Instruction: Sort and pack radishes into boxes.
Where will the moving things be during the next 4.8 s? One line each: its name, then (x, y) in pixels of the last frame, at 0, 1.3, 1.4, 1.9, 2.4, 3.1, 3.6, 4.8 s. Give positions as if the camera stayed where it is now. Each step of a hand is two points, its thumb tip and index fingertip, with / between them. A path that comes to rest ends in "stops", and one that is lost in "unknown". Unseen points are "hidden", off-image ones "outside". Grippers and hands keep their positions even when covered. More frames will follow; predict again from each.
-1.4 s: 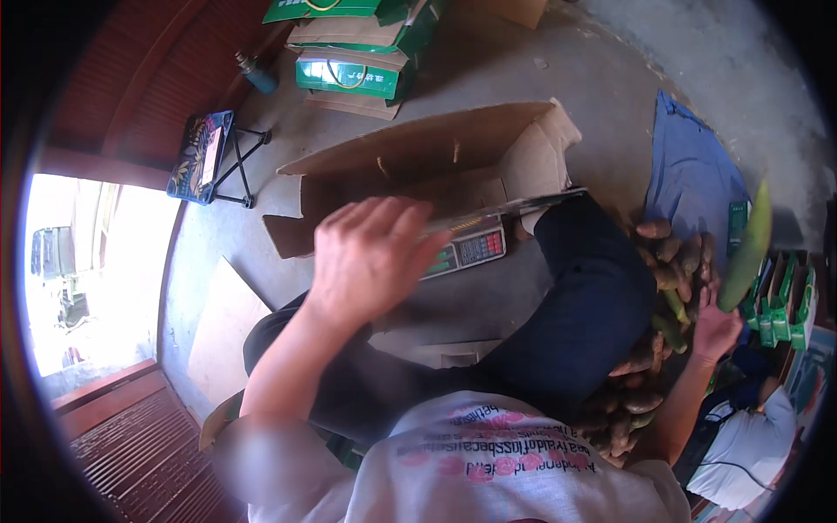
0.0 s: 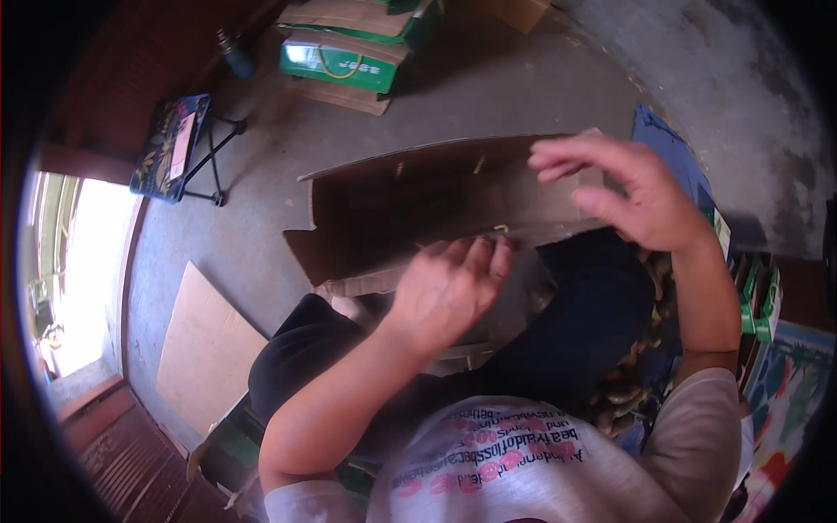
open cardboard box: (438, 209) (511, 187) (511, 187) (511, 187) (511, 187) (447, 225) (449, 232) (496, 193)
long reddish-brown radish: hidden (607, 255) (607, 255) (596, 256) (590, 245) (560, 201) (460, 213) hidden
left hand: (482, 269)/(500, 242) (528, 238)/(539, 226) (530, 236)/(538, 225) (518, 213)/(516, 200) (527, 206)/(536, 198) (483, 295)/(486, 271) (485, 296)/(484, 268) (539, 254)/(553, 230)
right hand: (584, 192)/(552, 147) (604, 284)/(610, 273) (605, 273)/(615, 257) (603, 275)/(614, 256) (633, 275)/(639, 268) (594, 233)/(603, 177) (470, 229)/(495, 199) (583, 317)/(582, 313)

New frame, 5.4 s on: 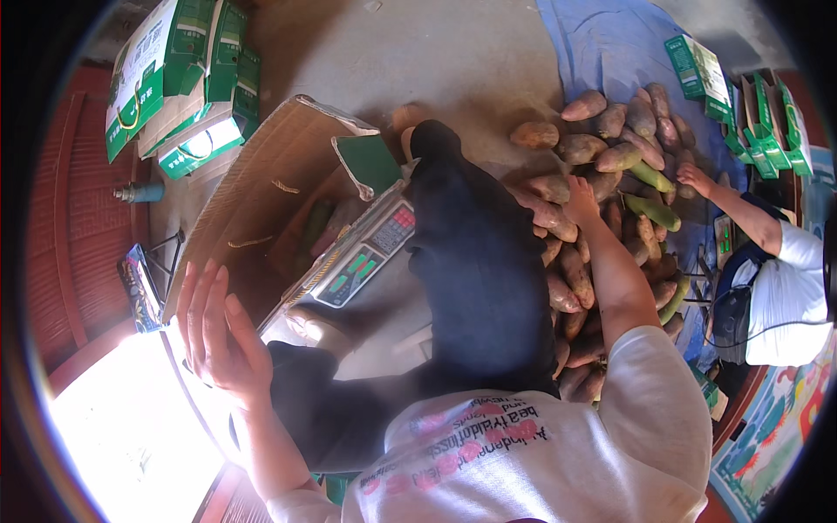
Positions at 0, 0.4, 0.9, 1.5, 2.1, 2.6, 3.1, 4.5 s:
open cardboard box: (288, 216) (288, 216) (288, 216) (269, 262) (262, 282) (232, 274) (247, 243) (290, 207)
thick reddish-brown radish: (549, 187) (549, 187) (547, 182) (491, 44) (281, 258) (290, 227) stops
left hand: (222, 295)/(217, 269) (215, 282)/(208, 255) (209, 293)/(207, 264) (274, 346)/(252, 320) (273, 357)/(253, 330) (259, 340)/(247, 315) (250, 315)/(246, 297) (180, 286)/(184, 265)
right hand: (573, 199)/(569, 176) (564, 198)/(563, 165) (566, 209)/(575, 177) (544, 116)/(557, 9) (276, 273)/(247, 242) (338, 68)/(323, 29) (588, 190)/(590, 179) (539, 133)/(528, 113)

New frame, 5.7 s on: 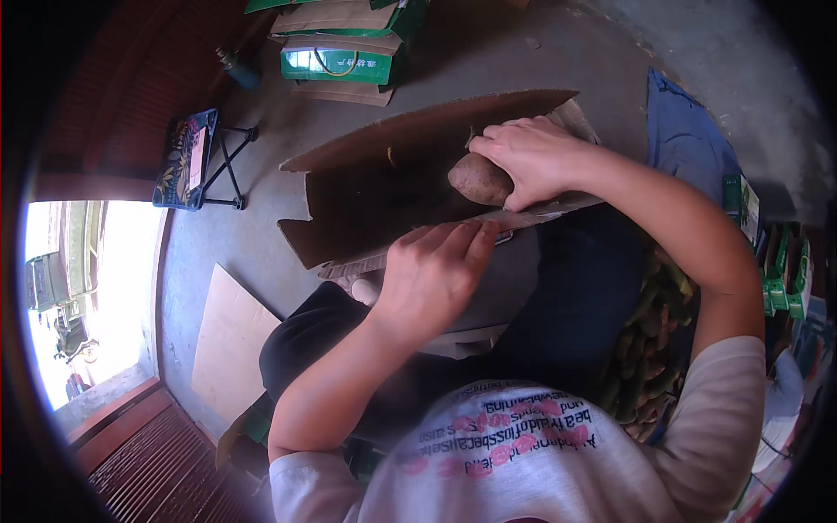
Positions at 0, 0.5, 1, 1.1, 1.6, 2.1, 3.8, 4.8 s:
open cardboard box: (432, 177) (450, 178) (455, 160) stops
pale green radish: hidden hidden (637, 271) (637, 271) (667, 241) (693, 212) (461, 191) (461, 191)
left hand: (467, 248)/(489, 222) (462, 237)/(487, 220) (474, 210)/(485, 196) (470, 198)/(479, 185) (456, 175)/(463, 162) (464, 193)/(468, 180) (486, 219)/(491, 194) (472, 154)/(463, 139)
right hand: (518, 191)/(489, 153) (673, 152)/(675, 126) (636, 274)/(642, 267) (619, 283)/(635, 276) (616, 282)/(627, 285) (690, 235)/(700, 226) (656, 275)/(660, 262) (632, 294)/(644, 281)

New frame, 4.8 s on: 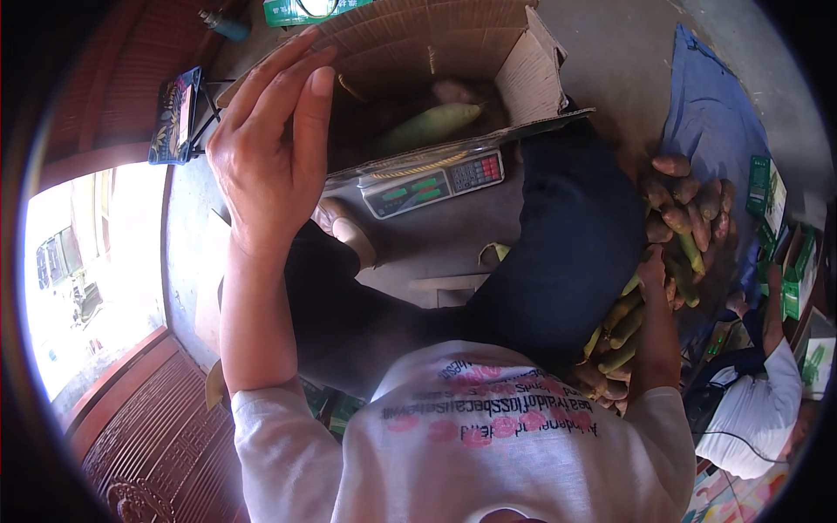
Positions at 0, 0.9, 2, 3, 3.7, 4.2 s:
open cardboard box: (412, 85) (385, 111) (373, 100) (436, 105) stops
large dark green radish: hidden (649, 94) (384, 114) stops
left hand: (324, 71)/(323, 57) (365, 220)/(360, 195) (347, 193)/(350, 178) (304, 85)/(316, 65) (292, 90)/(299, 72) (301, 87)/(307, 67)
right hand: (637, 261)/(652, 248) (741, 132)/(765, 65) (733, 142)/(757, 124) (644, 246)/(651, 238) (585, 301)/(606, 288) (603, 304)/(619, 287)

